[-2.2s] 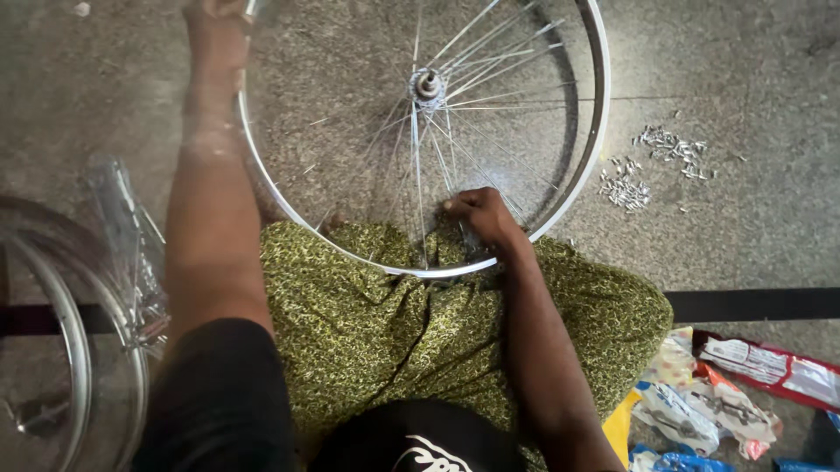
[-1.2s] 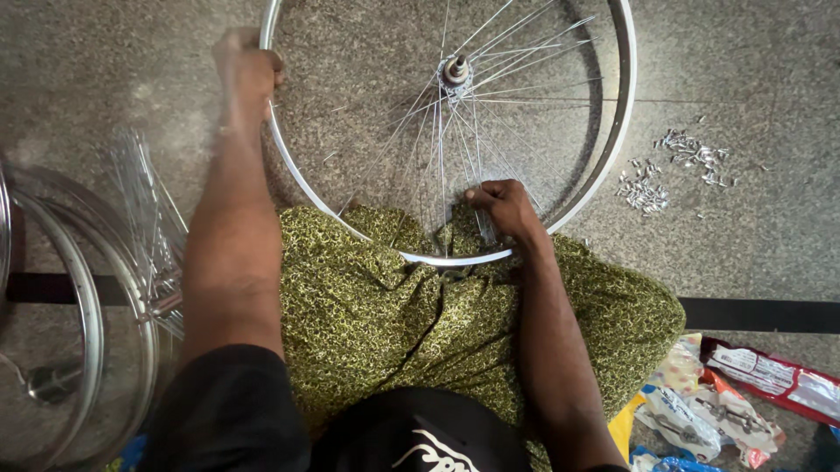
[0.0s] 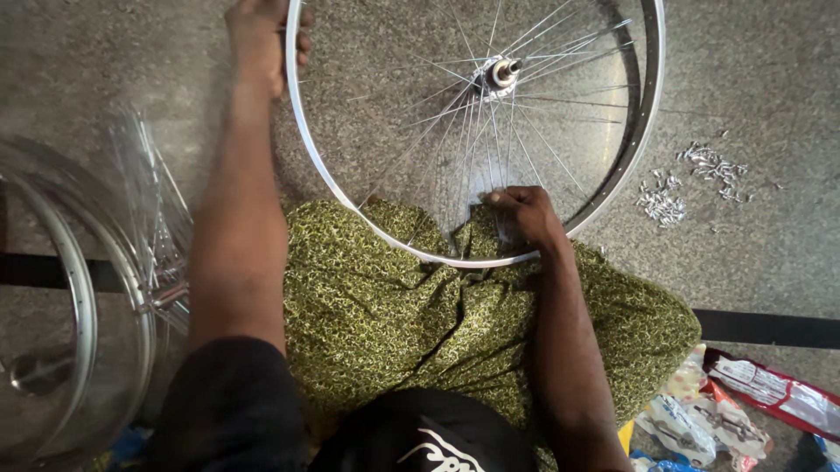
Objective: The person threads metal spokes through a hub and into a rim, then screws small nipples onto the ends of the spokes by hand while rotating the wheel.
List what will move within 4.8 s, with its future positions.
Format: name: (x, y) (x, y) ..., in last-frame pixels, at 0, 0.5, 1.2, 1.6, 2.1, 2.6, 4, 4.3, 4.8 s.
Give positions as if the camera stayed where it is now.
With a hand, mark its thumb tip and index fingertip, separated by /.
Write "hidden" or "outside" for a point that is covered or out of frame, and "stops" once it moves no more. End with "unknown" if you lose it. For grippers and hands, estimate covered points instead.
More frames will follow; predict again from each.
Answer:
silver spoked bicycle wheel: (495, 79) (494, 77) (493, 72) (495, 71) (494, 70) (489, 77) (459, 103) (448, 97) (450, 99)
left hand: outside/(295, 6) (308, 27)/(299, 0) (312, 118)/(299, 82) (299, 121)/(295, 85) (314, 159)/(335, 148) (312, 150)/(322, 137) (515, 222)/(509, 222) (517, 216)/(511, 215) (524, 218)/(515, 206)
right hand: (493, 192)/(486, 199) (495, 193)/(488, 203) (495, 187)/(487, 199) (496, 189)/(488, 198) (497, 183)/(491, 195) (496, 181)/(495, 199) (633, 191)/(633, 178) (576, 246)/(575, 232) (529, 248)/(534, 244)

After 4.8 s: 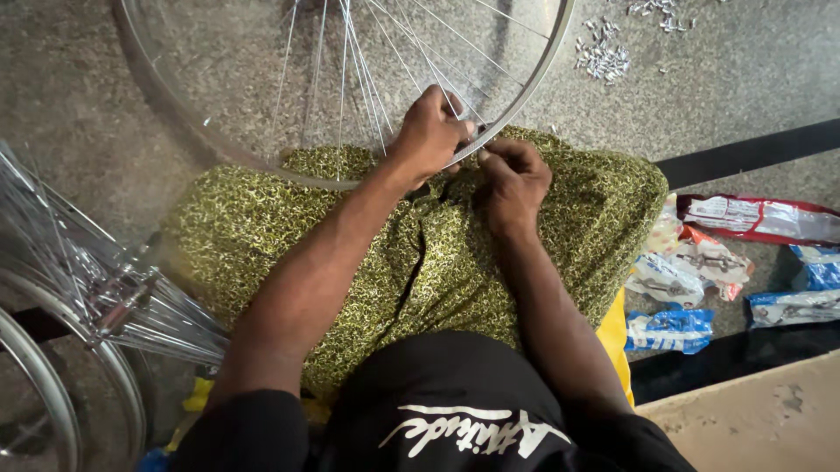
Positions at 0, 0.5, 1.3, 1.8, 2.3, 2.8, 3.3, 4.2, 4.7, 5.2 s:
silver spoked bicycle wheel: (346, 10) (339, 17) (336, 12) outside outside outside outside outside outside outside
left hand: (471, 124)/(458, 115) (469, 122)/(458, 110) (460, 118)/(448, 113) (470, 130)/(457, 137) (466, 125)/(449, 140) (464, 117)/(452, 129) (462, 130)/(448, 140) (464, 133)/(453, 144) (422, 154)/(408, 165) (440, 129)/(434, 130)
right hand: (485, 155)/(489, 149) (478, 154)/(488, 151) (472, 149)/(486, 145) (469, 153)/(481, 149) (471, 152)/(478, 146) (469, 149)/(480, 146) (471, 149)/(479, 145) (469, 152)/(478, 146) (489, 148)/(487, 140) (493, 147)/(487, 144)

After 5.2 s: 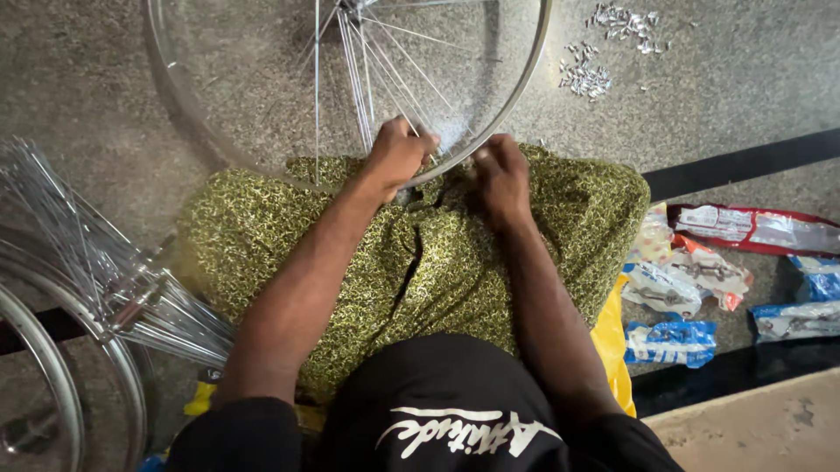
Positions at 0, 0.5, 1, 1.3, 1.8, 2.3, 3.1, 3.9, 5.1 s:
left hand: (437, 137)/(432, 138) (450, 130)/(443, 125) (453, 124)/(443, 120) (452, 123)/(443, 123) (451, 148)/(442, 146) (446, 140)/(430, 157) (455, 138)/(440, 154) (447, 136)/(429, 154) (390, 112)/(375, 112)
right hand: (488, 154)/(482, 151) (485, 157)/(480, 150) (463, 161)/(464, 157) (462, 159)/(467, 158) (455, 162)/(466, 160) (449, 162)/(458, 159) (454, 163)/(463, 157) (448, 163)/(456, 160) (421, 111)/(430, 109)

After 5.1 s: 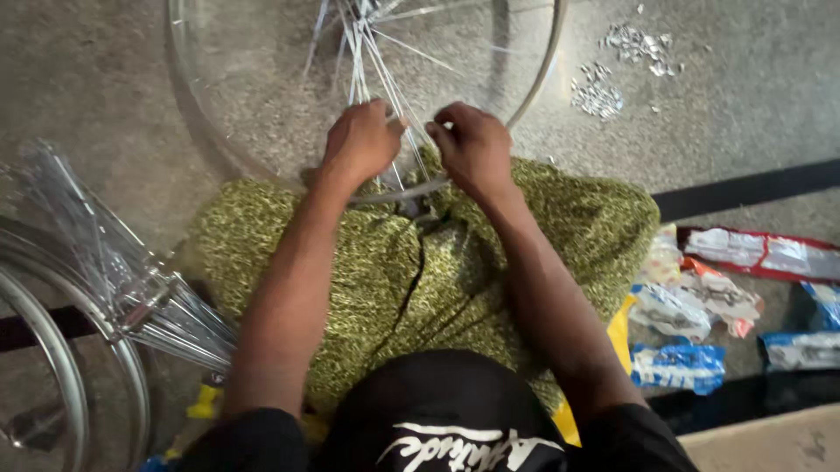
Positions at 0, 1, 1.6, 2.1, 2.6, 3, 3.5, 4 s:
silver spoked bicycle wheel: (358, 21) outside outside stops
left hand: (402, 130)/(386, 129) (388, 101)/(380, 93) (396, 108)/(385, 96) (397, 94)/(389, 94) (394, 103)/(385, 97) stops
right hand: (432, 131)/(442, 129) outside (452, 21)/(437, 17) (418, 21)/(402, 9) (426, 16)/(423, 11) outside (429, 21)/(433, 14) (409, 2)/outside

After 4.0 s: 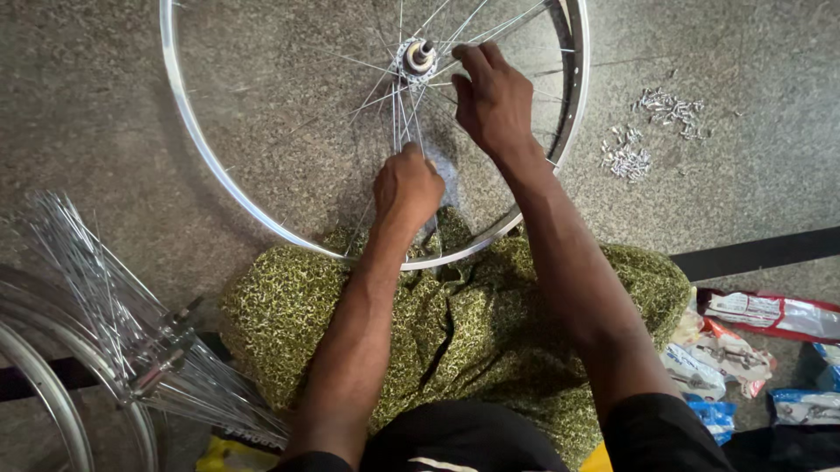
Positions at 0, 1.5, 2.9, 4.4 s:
silver spoked bicycle wheel: (416, 62) (437, 65) (427, 63) (422, 88)
left hand: (429, 170)/(418, 162) (432, 157)/(424, 162) (442, 169)/(433, 161) (489, 222)/(482, 226)
right hand: (454, 75)/(453, 56) (509, 128)/(519, 124) (494, 107)/(510, 107) (616, 186)/(610, 163)

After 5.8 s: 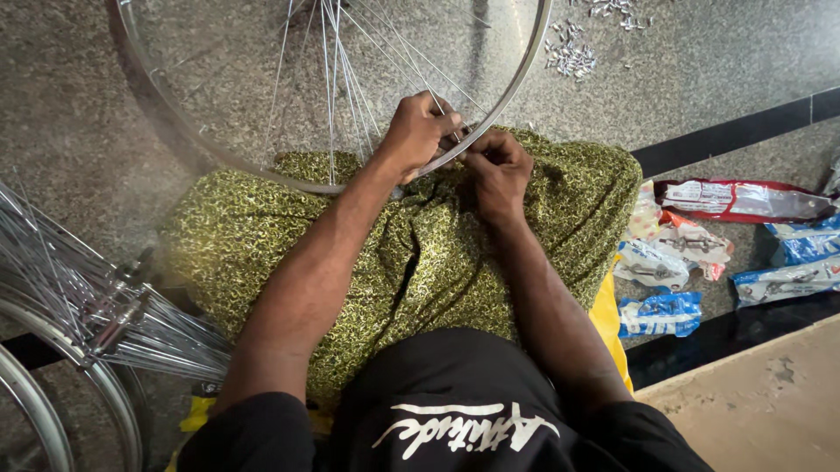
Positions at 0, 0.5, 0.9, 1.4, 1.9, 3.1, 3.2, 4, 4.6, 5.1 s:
silver spoked bicycle wheel: (332, 10) (325, 9) outside outside outside outside outside outside outside (317, 11)
left hand: (458, 117)/(453, 118) (449, 125)/(439, 116) (465, 133)/(460, 137) (459, 131)/(449, 145) (457, 130)/(445, 142) (449, 140)/(440, 153) (449, 139)/(437, 154) (436, 124)/(425, 136) (441, 121)/(430, 114) (444, 121)/(431, 115)
right hand: (464, 153)/(476, 150) (465, 152)/(481, 146) (460, 153)/(470, 146) (464, 149)/(470, 147) (523, 118)/(514, 103) (507, 112)/(504, 105) (507, 111)/(504, 106) (469, 134)/(466, 134) (461, 150)/(459, 143) (453, 147)/(458, 147)

